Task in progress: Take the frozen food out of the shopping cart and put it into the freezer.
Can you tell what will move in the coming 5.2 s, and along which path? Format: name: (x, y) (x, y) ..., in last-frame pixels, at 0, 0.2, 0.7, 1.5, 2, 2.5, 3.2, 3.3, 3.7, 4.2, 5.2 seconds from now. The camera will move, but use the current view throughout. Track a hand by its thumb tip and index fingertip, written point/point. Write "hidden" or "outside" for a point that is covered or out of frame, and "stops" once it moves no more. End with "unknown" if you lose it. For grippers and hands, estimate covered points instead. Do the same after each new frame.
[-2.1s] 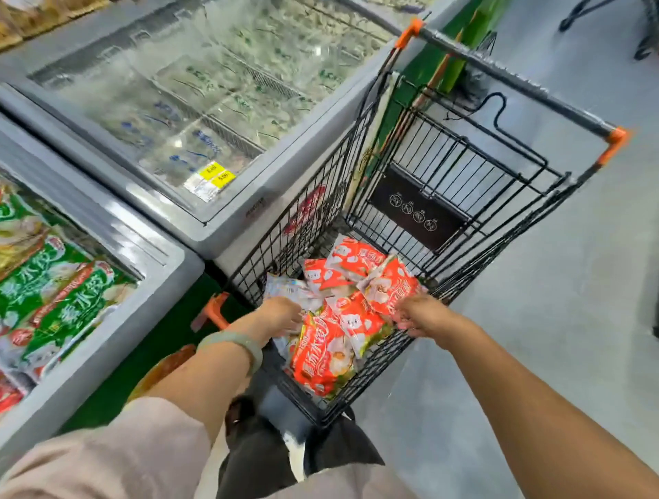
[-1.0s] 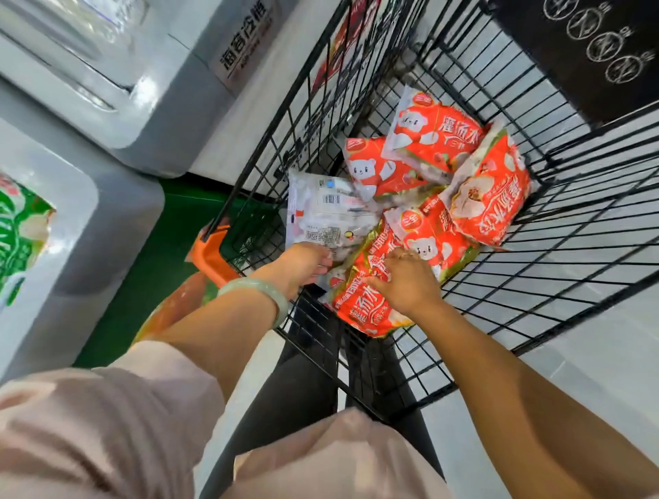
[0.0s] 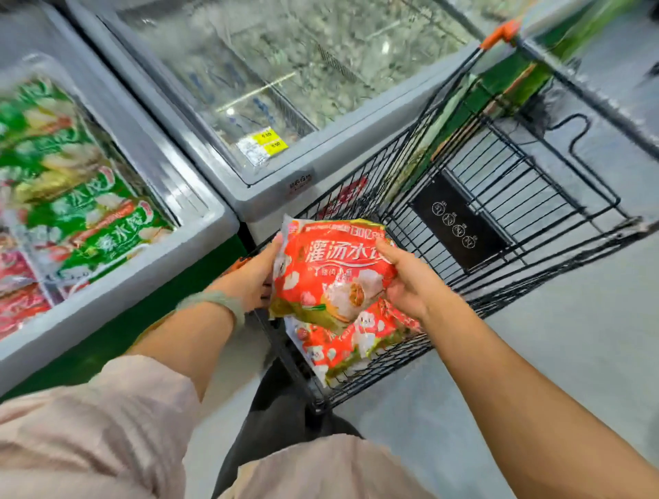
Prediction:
red and gold dumpling bag: (332, 271) (323, 277) (200, 276) outside outside outside outside outside stops
left hand: (288, 233)/(302, 266) (279, 249)/(296, 274) (115, 272)/(148, 277) outside outside outside outside outside outside outside outside
right hand: (371, 241)/(359, 249) (370, 230)/(353, 243) (260, 234)/(233, 246) outside outside outside outside outside outside outside outside

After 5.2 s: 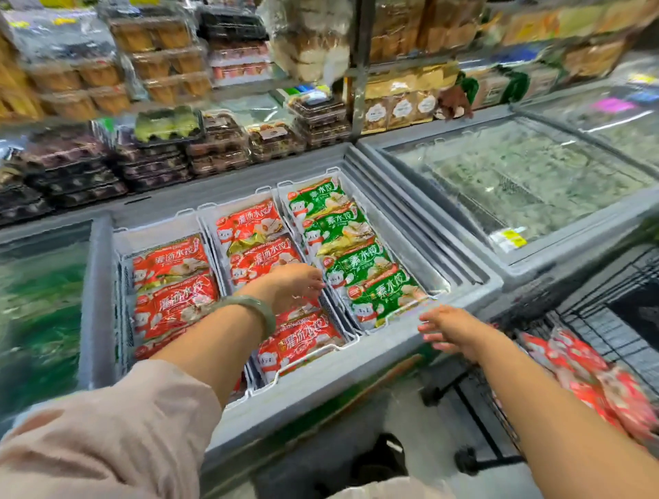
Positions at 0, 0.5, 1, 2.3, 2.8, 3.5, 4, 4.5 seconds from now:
red dumpling bag: (630, 401) (630, 401) (630, 401) (630, 401) (631, 394) (648, 369) (606, 324) (513, 357)
left hand: (323, 274)/(330, 278) (459, 274)/(463, 280) (588, 322)/(583, 329) (589, 347)/(600, 351) (578, 380)/(582, 384) (608, 366)/(607, 369) (587, 335)/(605, 346) (491, 366)/(470, 359)
right hand: (426, 316)/(425, 318) (561, 371)/(560, 375) outside outside/(654, 385) (608, 390)/(592, 378) (653, 341)/(648, 345) (637, 306)/(611, 311) (563, 331)/(553, 330)

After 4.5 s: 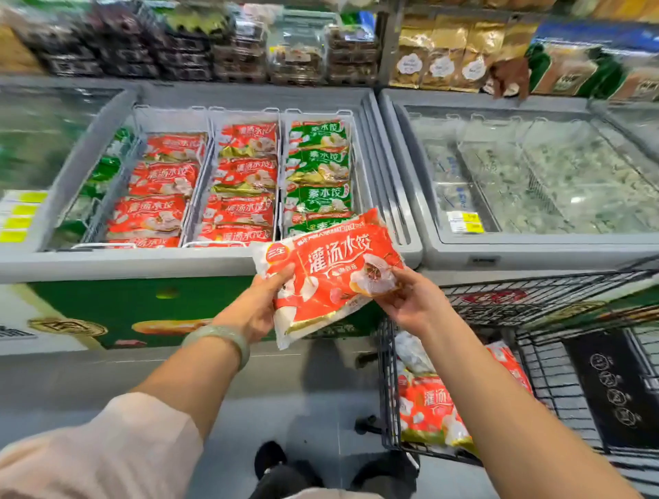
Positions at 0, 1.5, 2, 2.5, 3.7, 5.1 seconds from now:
red dumpling bag: (327, 274) (199, 181) (193, 170) (182, 142) stops
left hand: (298, 267)/(301, 267) (129, 131)/(141, 141) unknown
right hand: (387, 273)/(382, 270) (224, 163)/(218, 157) (197, 129)/(204, 136) (180, 124)/(184, 117) (200, 151)/(202, 155) (417, 334)/(412, 336)

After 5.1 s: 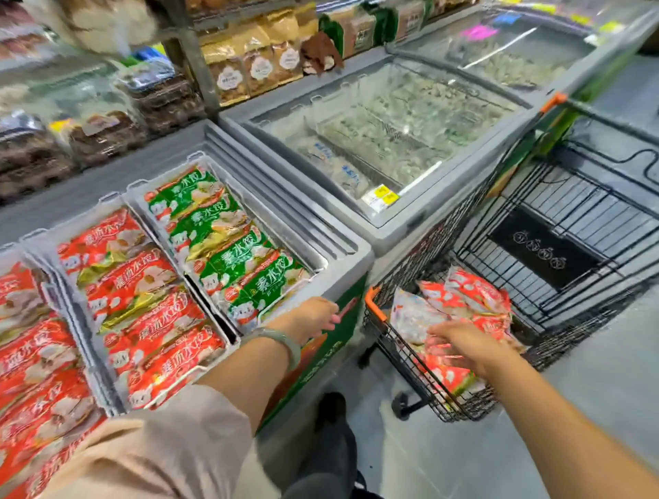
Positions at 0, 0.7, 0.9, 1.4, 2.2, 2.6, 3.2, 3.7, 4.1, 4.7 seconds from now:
red and gold dumpling bag: (492, 331) (492, 331) (492, 331) (486, 329) (477, 293) (432, 275) (405, 252) (263, 285) (133, 346) (105, 348)
left hand: (339, 303)/(343, 309) (410, 289)/(408, 297) (423, 294)/(418, 302) (432, 317)/(431, 325) (468, 283)/(466, 297) (436, 275)/(444, 279) (381, 240)/(389, 237) (225, 283)/(237, 289) (79, 365)/(124, 357) (53, 370)/(76, 367)
right hand: (434, 330)/(430, 334) (469, 336)/(464, 343) (472, 342)/(469, 350) (461, 351)/(483, 344) (475, 312)/(468, 311) (443, 294)/(434, 294) (439, 228)/(431, 257) (289, 222)/(274, 256) (150, 266)/(136, 302) (137, 297)/(135, 312)

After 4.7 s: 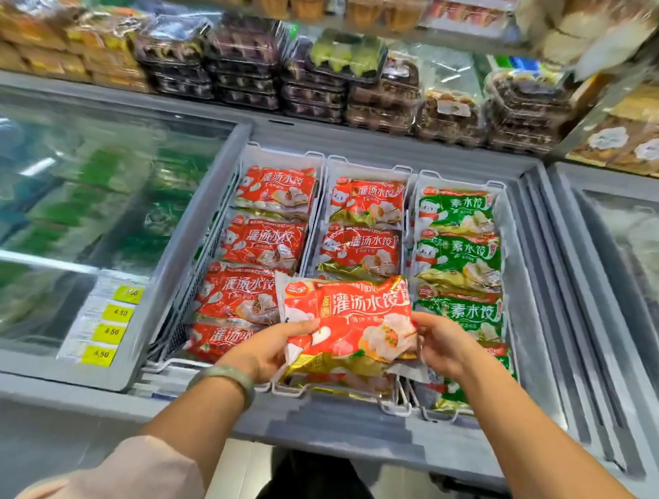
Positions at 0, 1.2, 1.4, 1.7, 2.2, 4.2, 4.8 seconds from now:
red and gold dumpling bag: (348, 327) (357, 295) stops
left hand: (325, 329)/(329, 332) (308, 279)/(306, 290) (326, 298)/(329, 302) (349, 315)/(353, 323) (500, 419)/(503, 429) outside outside
right hand: (405, 314)/(389, 321) (418, 320)/(413, 323) (417, 325)/(411, 324) (446, 374)/(442, 376) outside outside outside

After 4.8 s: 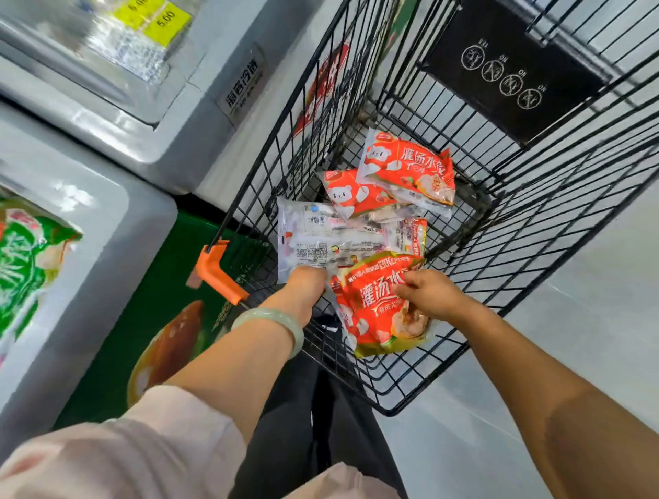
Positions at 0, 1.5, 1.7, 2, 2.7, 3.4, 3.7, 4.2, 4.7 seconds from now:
red and gold dumpling bag: (381, 302) outside outside outside outside outside outside outside outside
left hand: (322, 282)/(327, 283) outside outside outside outside outside outside outside outside
right hand: (390, 285)/(395, 296) outside outside outside outside outside outside outside (131, 434)/(126, 435)

